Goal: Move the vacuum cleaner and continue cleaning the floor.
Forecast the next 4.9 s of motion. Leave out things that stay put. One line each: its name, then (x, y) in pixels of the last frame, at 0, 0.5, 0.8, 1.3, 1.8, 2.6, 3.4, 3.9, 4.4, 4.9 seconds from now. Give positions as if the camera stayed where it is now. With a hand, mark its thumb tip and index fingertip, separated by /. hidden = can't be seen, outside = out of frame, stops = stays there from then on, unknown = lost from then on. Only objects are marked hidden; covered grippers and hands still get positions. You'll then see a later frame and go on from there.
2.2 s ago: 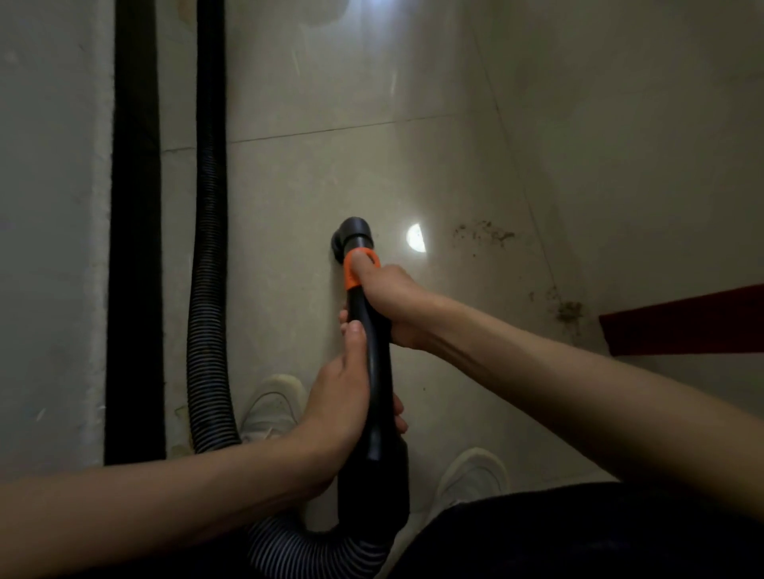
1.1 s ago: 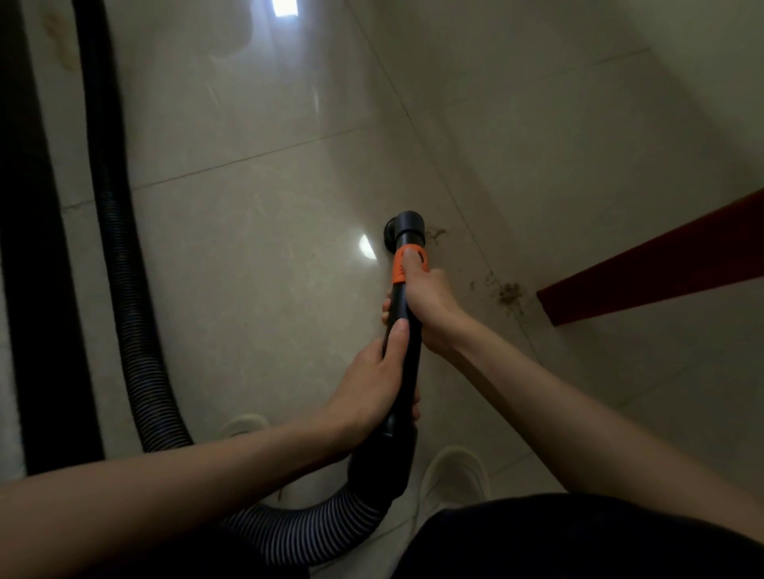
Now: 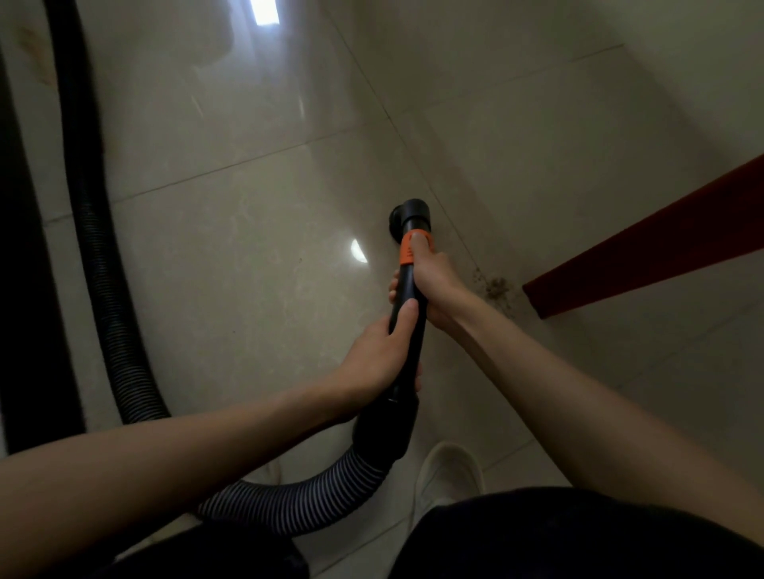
black vacuum hose handle with orange collar and brush head: (409, 301) (450, 296) (474, 300) (453, 303) (381, 292) (421, 330) (449, 325) (458, 362) (461, 378) (433, 351)
left hand: (417, 297)/(428, 345) (458, 294)/(455, 330) (483, 298)/(477, 336) (459, 301)/(457, 339) (383, 284)/(400, 328) (419, 339)/(418, 359) (449, 329)/(447, 352) (461, 369)/(449, 386) (459, 394)/(439, 394) (440, 367)/(418, 377)
right hand: (412, 235)/(399, 264) (463, 228)/(441, 261) (490, 241)/(465, 271) (468, 241)/(442, 272) (380, 221)/(371, 251) (457, 266)/(448, 286) (486, 276)/(477, 287) (498, 312)/(487, 325) (519, 328)/(486, 338) (474, 284)/(451, 303)

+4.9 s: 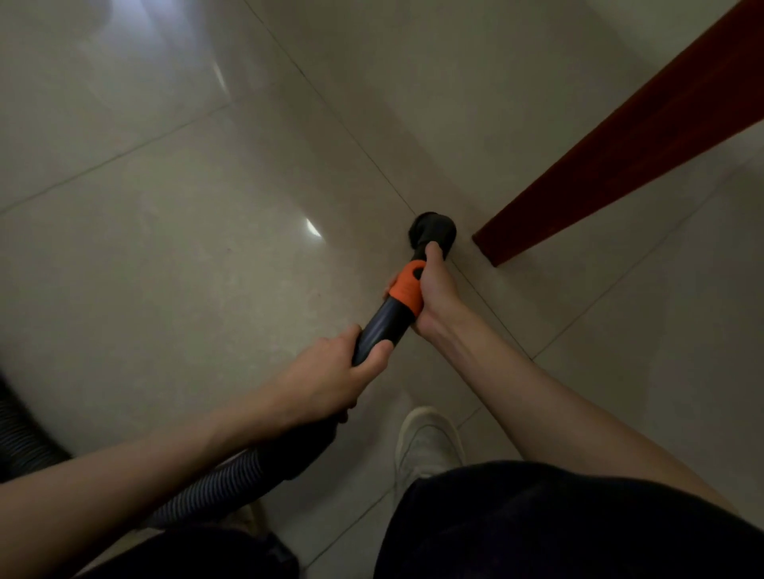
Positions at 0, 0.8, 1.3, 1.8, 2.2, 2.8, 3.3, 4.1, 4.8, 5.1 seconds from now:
black vacuum hose handle with orange collar and brush head: (387, 325) (320, 360) (309, 384) (316, 327) (297, 393) (279, 523) (287, 372) (407, 496) outside (439, 539)
left hand: (393, 341)/(374, 355) (325, 352)/(311, 390) (314, 370)/(304, 413) (323, 303)/(315, 347) (298, 371)/(290, 417) (280, 507)/(241, 568) (281, 352)/(280, 402) (409, 517)/(387, 508) outside (459, 576)/(428, 564)
right hand: (420, 245)/(400, 270) (338, 272)/(324, 303) (328, 294)/(318, 318) (337, 241)/(316, 274) (325, 298)/(317, 329) (333, 406)/(306, 453) (306, 284)/(299, 315) (460, 379)/(427, 421) (533, 523)/(503, 549) (499, 435)/(468, 460)

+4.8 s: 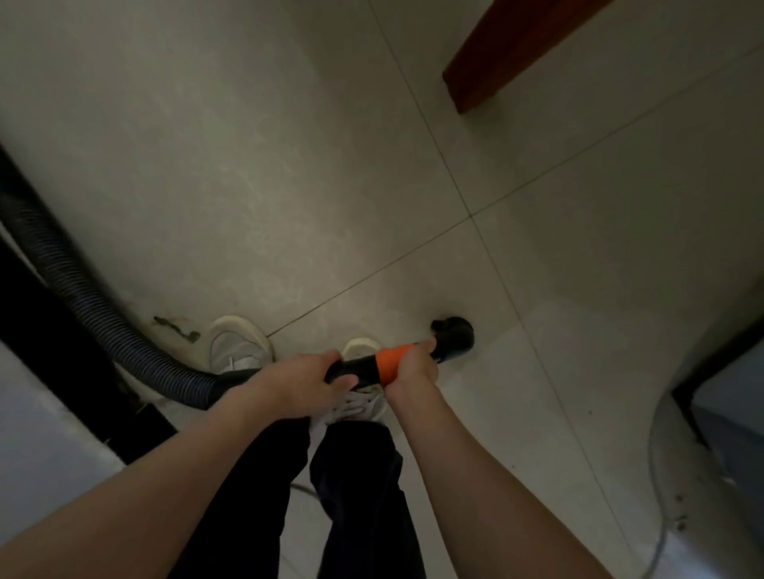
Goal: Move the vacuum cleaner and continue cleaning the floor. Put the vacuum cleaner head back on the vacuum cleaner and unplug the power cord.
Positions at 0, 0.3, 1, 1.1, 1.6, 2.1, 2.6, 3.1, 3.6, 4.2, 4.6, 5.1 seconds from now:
black vacuum hose handle with orange collar and brush head: (362, 371) (332, 324) hidden hidden hidden hidden hidden hidden outside hidden hidden hidden
left hand: (357, 372)/(343, 369) (330, 339)/(315, 333) unknown
right hand: (423, 334)/(401, 350) (402, 265)/(378, 283) unknown

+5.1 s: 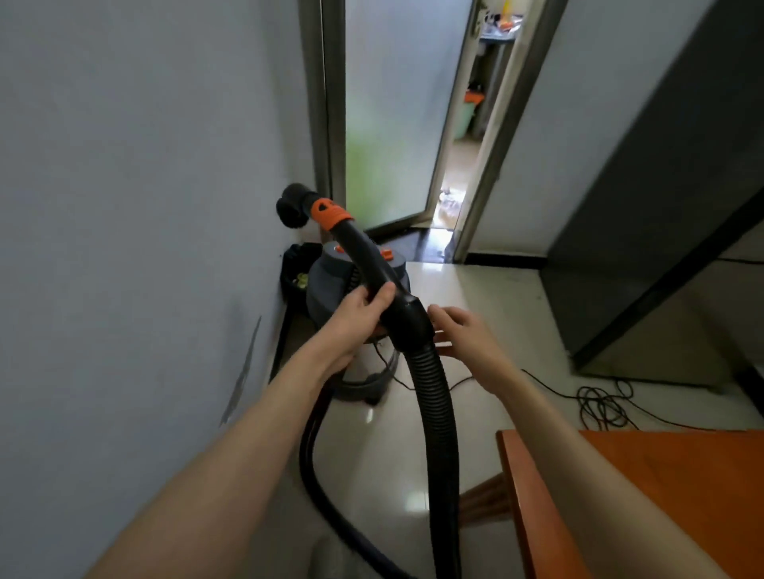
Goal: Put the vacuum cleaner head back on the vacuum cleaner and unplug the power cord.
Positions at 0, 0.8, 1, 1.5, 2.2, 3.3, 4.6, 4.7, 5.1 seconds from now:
black vacuum hose handle with orange collar and brush head: (368, 257) (349, 145) (364, 125) (382, 97) (394, 186) (386, 194) (368, 209) (364, 210) (340, 232)
left hand: (392, 285)/(397, 286) (381, 136)/(389, 150) (398, 126)/(401, 136) (406, 108)/(411, 122) (383, 243)/(375, 247) (346, 244)/(335, 248) (350, 216)/(346, 199) (368, 226)/(373, 200) (367, 247)/(367, 229)
right hand: (429, 306)/(419, 322) (442, 179)/(459, 163) (443, 162)/(448, 165) (413, 127)/(419, 131) (410, 203)/(415, 211) (399, 214)/(404, 216) (387, 230)/(394, 229) (382, 231)/(389, 229) (401, 240)/(412, 245)

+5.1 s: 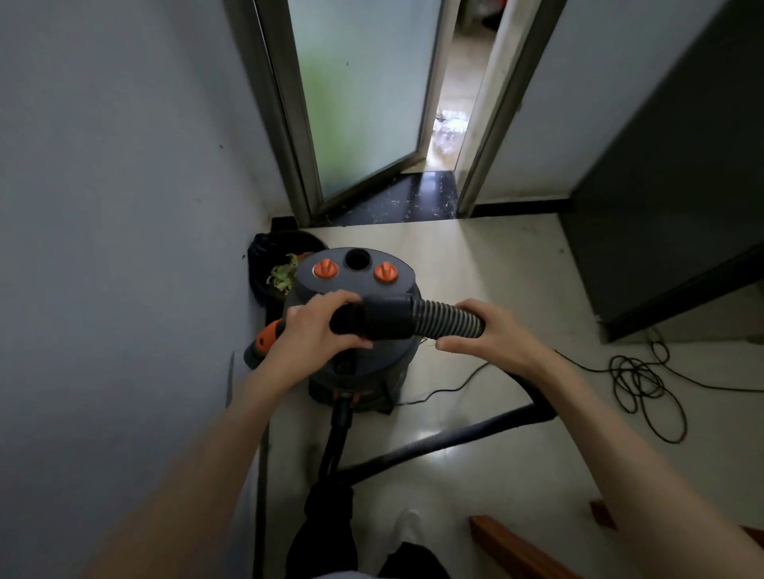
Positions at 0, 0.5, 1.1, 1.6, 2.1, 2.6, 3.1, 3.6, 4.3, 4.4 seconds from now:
black vacuum hose handle with orange collar and brush head: (320, 322) (309, 518) (305, 501) (316, 452) (308, 456) (298, 459) (296, 462) (287, 465) (293, 470) (295, 472)
grey canister vacuum cleaner with orange knobs: (356, 320) (356, 320) (356, 320) (356, 320) (356, 320) (356, 320) (356, 320) (343, 324) (340, 330) (339, 329)
left hand: (370, 339)/(363, 300) (343, 458)/(318, 418) (329, 451)/(320, 433) (338, 427)/(325, 404) (310, 422)/(296, 406) (323, 400)/(310, 383) (310, 408)/(310, 383) (310, 409)/(316, 394) (310, 417)/(310, 401) (307, 416)/(306, 399)
right hand: (433, 343)/(443, 322) (441, 391)/(448, 344) (359, 438)/(371, 396) (337, 420)/(348, 391) (361, 411)/(375, 399) (349, 398)/(363, 385) (352, 406)/(361, 391) (333, 416)/(345, 401) (340, 422)/(343, 411) (333, 421)/(337, 409)

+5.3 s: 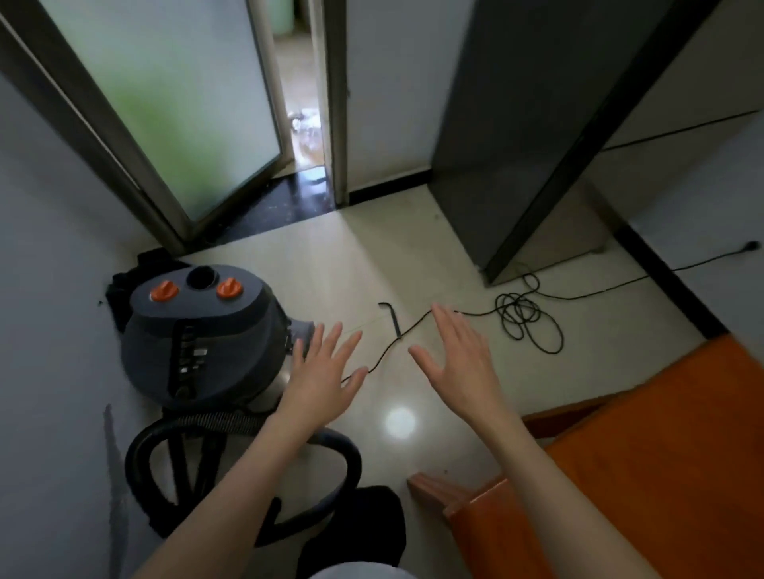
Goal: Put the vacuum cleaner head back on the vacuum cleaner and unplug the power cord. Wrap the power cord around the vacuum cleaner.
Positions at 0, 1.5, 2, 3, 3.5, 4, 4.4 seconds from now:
black power cord with plug: (522, 313) (522, 313) (522, 313) (522, 313) (674, 242) (686, 227) outside
left hand: (366, 360)/(358, 320) outside outside (735, 251)/(726, 242) (735, 246)/(736, 252) (715, 234)/(719, 239) outside
right hand: (412, 340)/(436, 295) outside outside (763, 244)/(759, 246) (744, 245)/(739, 247) (724, 239)/(717, 238) outside/(745, 200)

